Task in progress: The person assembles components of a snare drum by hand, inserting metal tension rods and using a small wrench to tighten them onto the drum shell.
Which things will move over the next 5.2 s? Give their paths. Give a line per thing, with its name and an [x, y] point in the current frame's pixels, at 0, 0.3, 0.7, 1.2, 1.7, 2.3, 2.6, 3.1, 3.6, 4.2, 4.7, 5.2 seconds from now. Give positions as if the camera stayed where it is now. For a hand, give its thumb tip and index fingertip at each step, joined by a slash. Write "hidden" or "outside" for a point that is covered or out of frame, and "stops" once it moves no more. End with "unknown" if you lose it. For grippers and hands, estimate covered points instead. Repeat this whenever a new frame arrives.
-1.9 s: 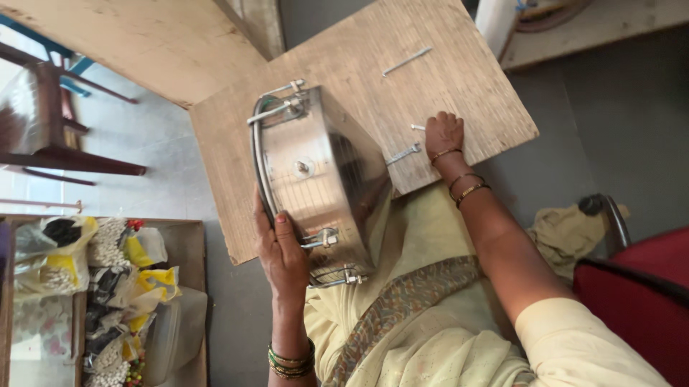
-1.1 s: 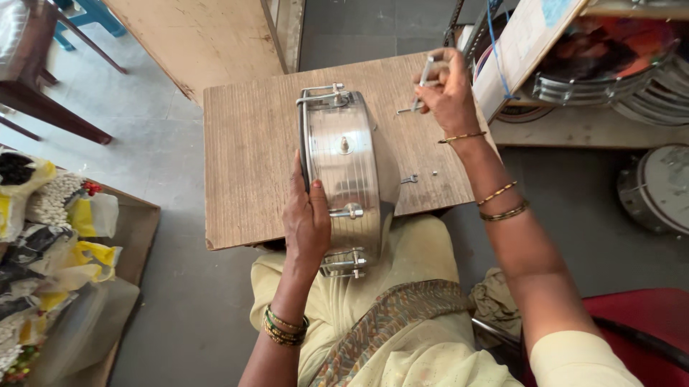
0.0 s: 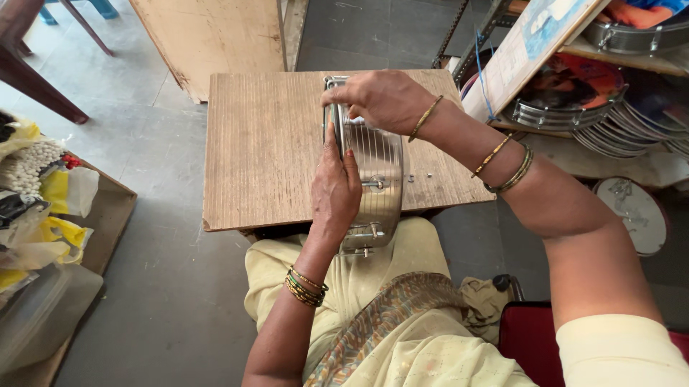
steel snare drum: [368, 167] [371, 167] [375, 167] [378, 161] [376, 155] [388, 146] [387, 146] [381, 151] [378, 159] stops
hooked metal tension rod: [328, 112] [345, 117] [361, 120] [356, 115] [359, 114] [369, 114] [365, 114] [359, 115] [359, 118] [365, 125] [368, 127] [371, 126]
small metal nut: [430, 174] [430, 174] [430, 174] [430, 174] [430, 174] [430, 174] [430, 166] [430, 148] [431, 121] [388, 124] [391, 128] [394, 128]
left hand: [348, 153]/[326, 121] [351, 153]/[325, 121] [352, 152]/[332, 116] [350, 146]/[332, 112] [351, 133]/[334, 101] [358, 134]/[344, 103] [355, 131]/[340, 101] [348, 135]/[333, 106] [347, 138]/[331, 108] [352, 146]/[334, 115] stops
right hand: [349, 110]/[326, 98] [355, 121]/[347, 111] [371, 113]/[367, 107] [380, 121]/[382, 109] [379, 119]/[383, 108] [444, 162]/[443, 160] [439, 180]/[437, 181] [439, 183]/[438, 179] [436, 126]/[432, 118] [389, 130]/[390, 118] [394, 130]/[394, 123] [398, 124]/[397, 122]

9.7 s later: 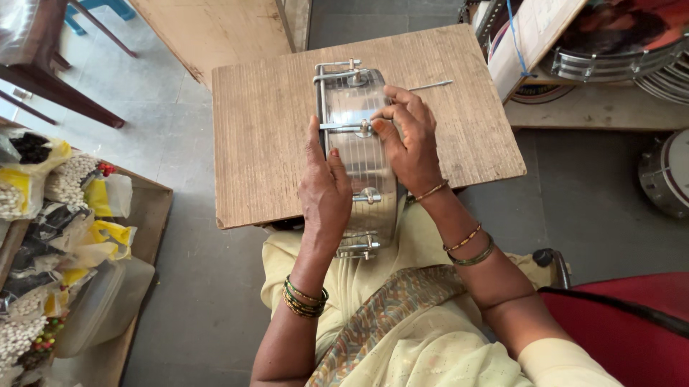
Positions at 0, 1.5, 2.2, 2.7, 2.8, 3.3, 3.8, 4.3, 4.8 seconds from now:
hooked metal tension rod: [346, 127] [342, 135] [336, 130] [339, 131] [341, 130] [343, 139] [338, 140] [341, 141] [350, 141]
small metal nut: [372, 124] [369, 130] [358, 127] [360, 128] [362, 126] [369, 136] [363, 139] [365, 136] [376, 138]
left hand: [331, 150]/[309, 116] [329, 157]/[303, 126] [325, 156]/[300, 124] [329, 155]/[302, 123] [329, 155]/[302, 122] [331, 166]/[302, 131] [327, 167]/[299, 133] [330, 169]/[302, 134] [338, 170]/[312, 135]
right hand: [371, 123]/[377, 116] [367, 129]/[373, 123] [357, 133]/[364, 124] [360, 129]/[365, 123] [363, 125]/[367, 120] [363, 138]/[372, 125] [358, 143]/[368, 129] [364, 137]/[371, 130] [369, 142]/[378, 129]

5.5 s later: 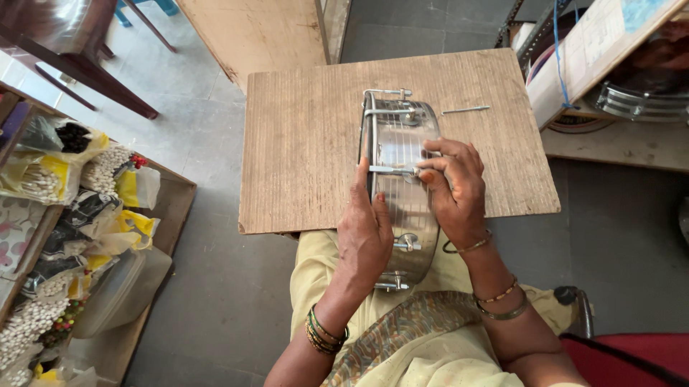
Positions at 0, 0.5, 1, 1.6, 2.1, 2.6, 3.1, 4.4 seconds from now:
steel snare drum: [402, 191] [402, 191] [388, 179] [420, 178] [415, 165] [398, 163] [391, 159] [393, 176]
hooked metal tension rod: [394, 170] [393, 173] [375, 145] [410, 154] [392, 132] [361, 125] [364, 119] [385, 119]
small metal nut: [418, 171] [418, 174] [400, 147] [439, 157] [417, 135] [383, 121] [387, 116] [410, 120]
small metal wrench: hidden hidden hidden [459, 184] [447, 186] [445, 195] [438, 217] [451, 198]
left hand: [378, 196]/[358, 156] [378, 197]/[357, 161] [360, 171]/[341, 138] [392, 176]/[376, 140] [378, 155]/[365, 121] [348, 152]/[335, 122] [351, 144]/[335, 112] [370, 140]/[352, 107]
right hand: [420, 171]/[422, 167] [415, 175]/[422, 169] [428, 149]/[424, 140] [471, 163]/[468, 159] [463, 189]/[461, 184] [450, 202]/[447, 196] [453, 217]/[449, 211] [446, 212]/[450, 199]

